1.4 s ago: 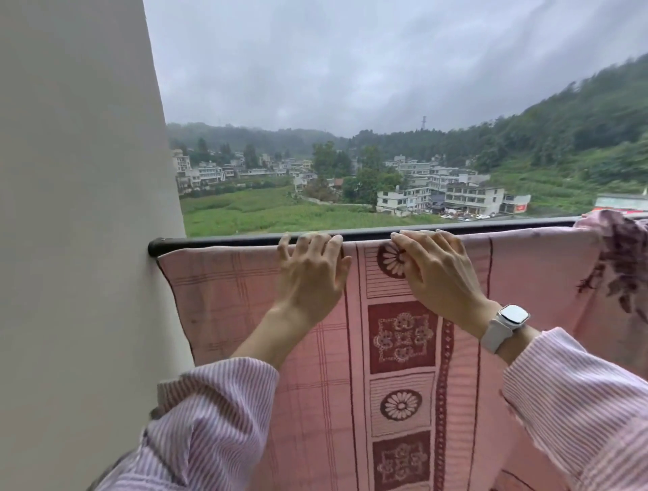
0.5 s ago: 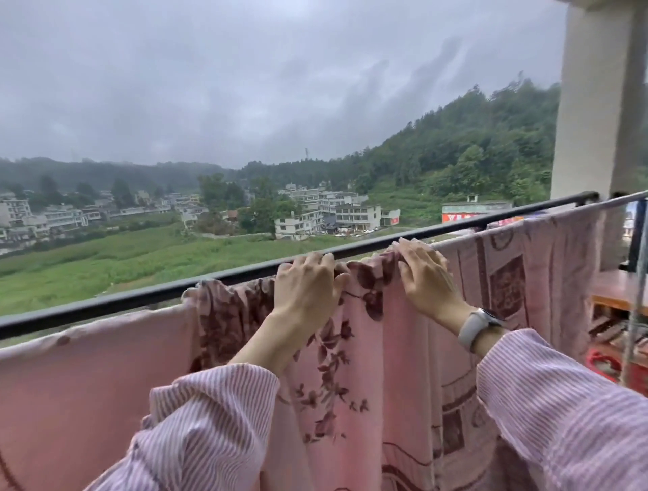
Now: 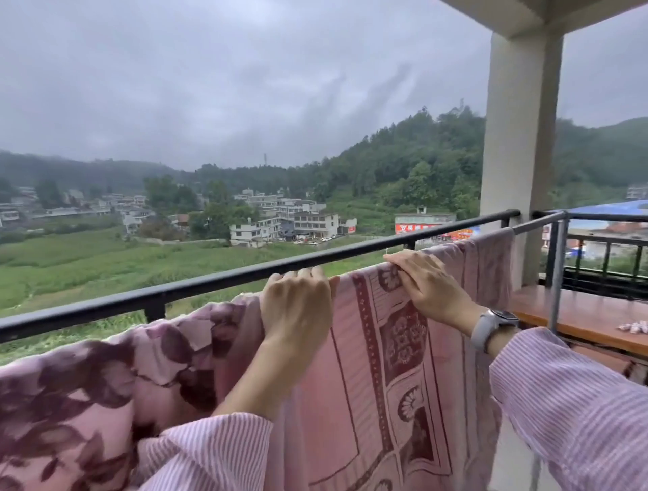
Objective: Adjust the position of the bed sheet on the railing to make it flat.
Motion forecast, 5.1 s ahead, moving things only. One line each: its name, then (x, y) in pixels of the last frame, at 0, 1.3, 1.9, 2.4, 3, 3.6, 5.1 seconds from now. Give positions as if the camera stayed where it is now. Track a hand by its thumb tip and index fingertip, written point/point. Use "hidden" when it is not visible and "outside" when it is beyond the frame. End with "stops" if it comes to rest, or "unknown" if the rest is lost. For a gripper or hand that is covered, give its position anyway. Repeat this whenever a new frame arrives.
pink patterned bed sheet: (324, 390) (494, 272) (540, 239) (586, 237) (600, 229) (592, 216) (582, 244)
left hand: (330, 271)/(315, 281) (522, 220)/(508, 220) (557, 202)/(551, 203) (566, 209)/(562, 208) (570, 210)/(562, 209) (570, 216)/(570, 216) (594, 272)/(592, 281)
right hand: (399, 270)/(385, 255) (506, 217)/(510, 218) (552, 200)/(555, 201) (562, 208)/(560, 209) (555, 219)/(553, 217) (542, 215)/(545, 216) (553, 220)/(551, 221)

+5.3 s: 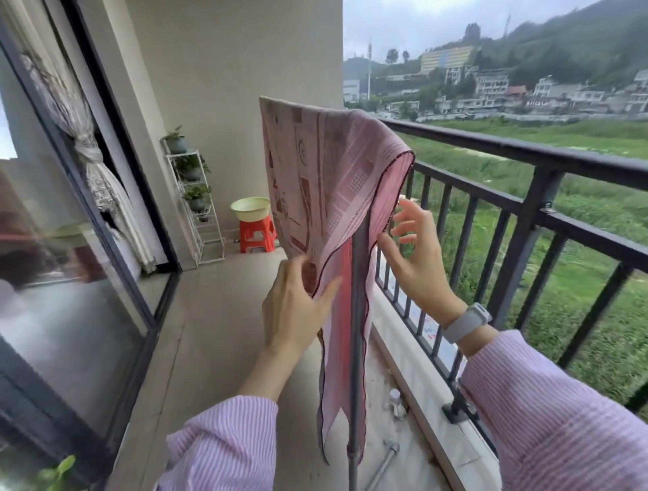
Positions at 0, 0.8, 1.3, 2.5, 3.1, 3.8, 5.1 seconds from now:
pink patterned bed sheet: (319, 223) (326, 234) (327, 231) (328, 214) (296, 204) (268, 195) (281, 174)
left hand: (340, 275)/(314, 263) (320, 327)/(313, 342) (335, 291)/(333, 297) (389, 261)/(354, 226) (359, 222)/(365, 220) (275, 153)/(284, 147) (301, 115)/(314, 107)
right hand: (382, 233)/(396, 202) (422, 185)/(418, 185) (382, 267)/(383, 267) (414, 176)/(427, 149) (400, 149)/(405, 110) (304, 144)/(310, 95) (302, 114)/(318, 106)

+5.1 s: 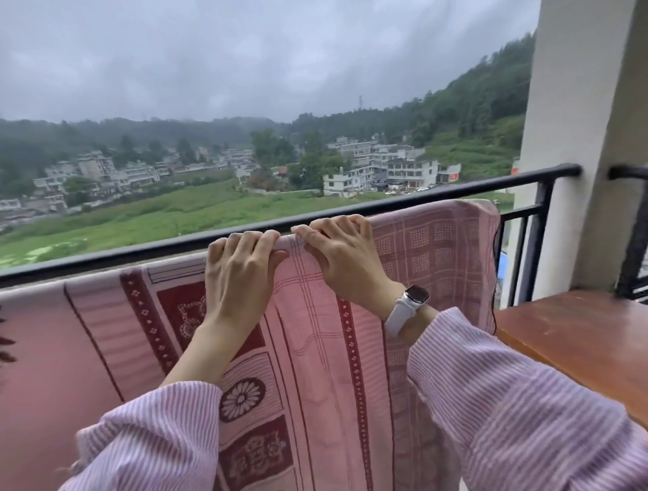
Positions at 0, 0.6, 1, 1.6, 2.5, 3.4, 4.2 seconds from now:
pink patterned bed sheet: (299, 354) (295, 346) (304, 297) (318, 297) (333, 336) outside outside
left hand: (283, 249)/(271, 234) (288, 258)/(272, 231) (399, 221)/(391, 211) (397, 229)/(405, 206) (339, 237)/(321, 226) outside outside
right hand: (310, 242)/(295, 228) (389, 223)/(393, 199) (458, 217)/(460, 217) (475, 193)/(469, 187) (383, 235)/(372, 214) (25, 324)/(41, 282) outside

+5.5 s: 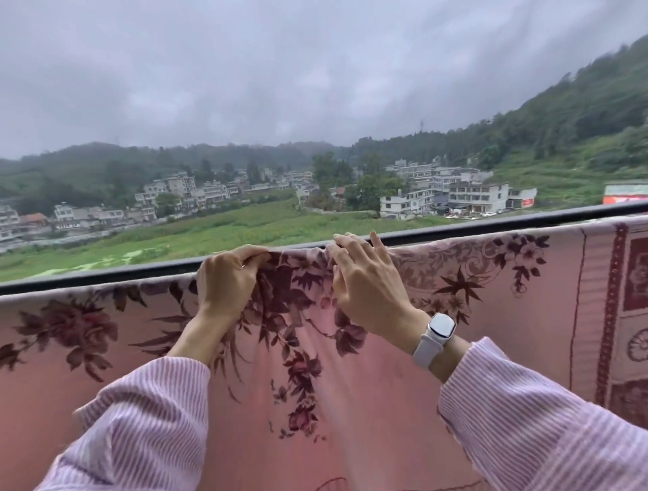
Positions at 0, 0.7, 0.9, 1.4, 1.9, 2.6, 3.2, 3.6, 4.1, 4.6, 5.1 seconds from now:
pink patterned bed sheet: (314, 370) (141, 393) (51, 410) outside outside outside outside outside outside outside outside
left hand: (263, 254)/(265, 250) (106, 276)/(107, 271) outside/(5, 288) outside outside outside outside outside outside outside outside
right hand: (338, 271)/(331, 244) (168, 291)/(174, 269) (62, 311)/(72, 279) outside outside outside outside outside outside outside outside

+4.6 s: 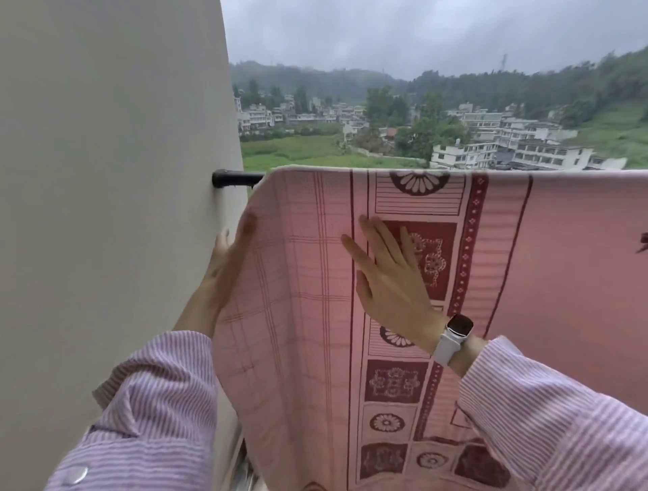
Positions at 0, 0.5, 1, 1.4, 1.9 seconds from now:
pink patterned bed sheet: (435, 324) (387, 296) (376, 299) (419, 317) (592, 330)
left hand: (254, 214)/(239, 227) (211, 211)/(204, 205) (196, 166)/(199, 166) (331, 213)/(329, 175) (559, 375)/(563, 348)
right hand: (363, 269)/(347, 234) (316, 257)/(298, 230) (296, 201)/(282, 169) (394, 232)/(384, 195) (638, 415)/(617, 375)

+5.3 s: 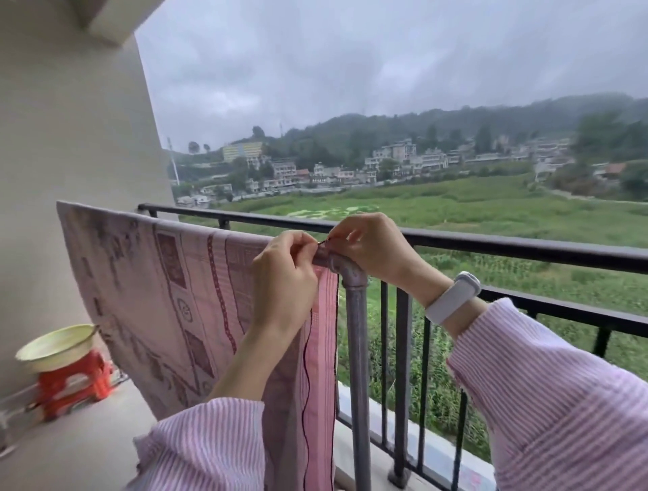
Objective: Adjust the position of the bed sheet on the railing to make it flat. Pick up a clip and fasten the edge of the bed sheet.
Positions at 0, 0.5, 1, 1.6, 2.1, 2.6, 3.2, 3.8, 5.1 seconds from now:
pink patterned bed sheet: (187, 314) (203, 319) (215, 329) (223, 342) (237, 349) (235, 348) (248, 348) (326, 402) (326, 402)
left hand: (311, 240)/(318, 239) (344, 262)/(354, 260) (368, 277)/(354, 270) (372, 276)/(371, 278) (395, 346)/(365, 331) (355, 409)/(352, 427) (390, 446)/(393, 462) outside outside
right hand: (328, 241)/(326, 239) (367, 238)/(359, 241) (365, 278)/(355, 264) (386, 262)/(382, 260) (397, 334)/(392, 314) (391, 395)/(390, 399) (408, 390)/(401, 382) outside outside

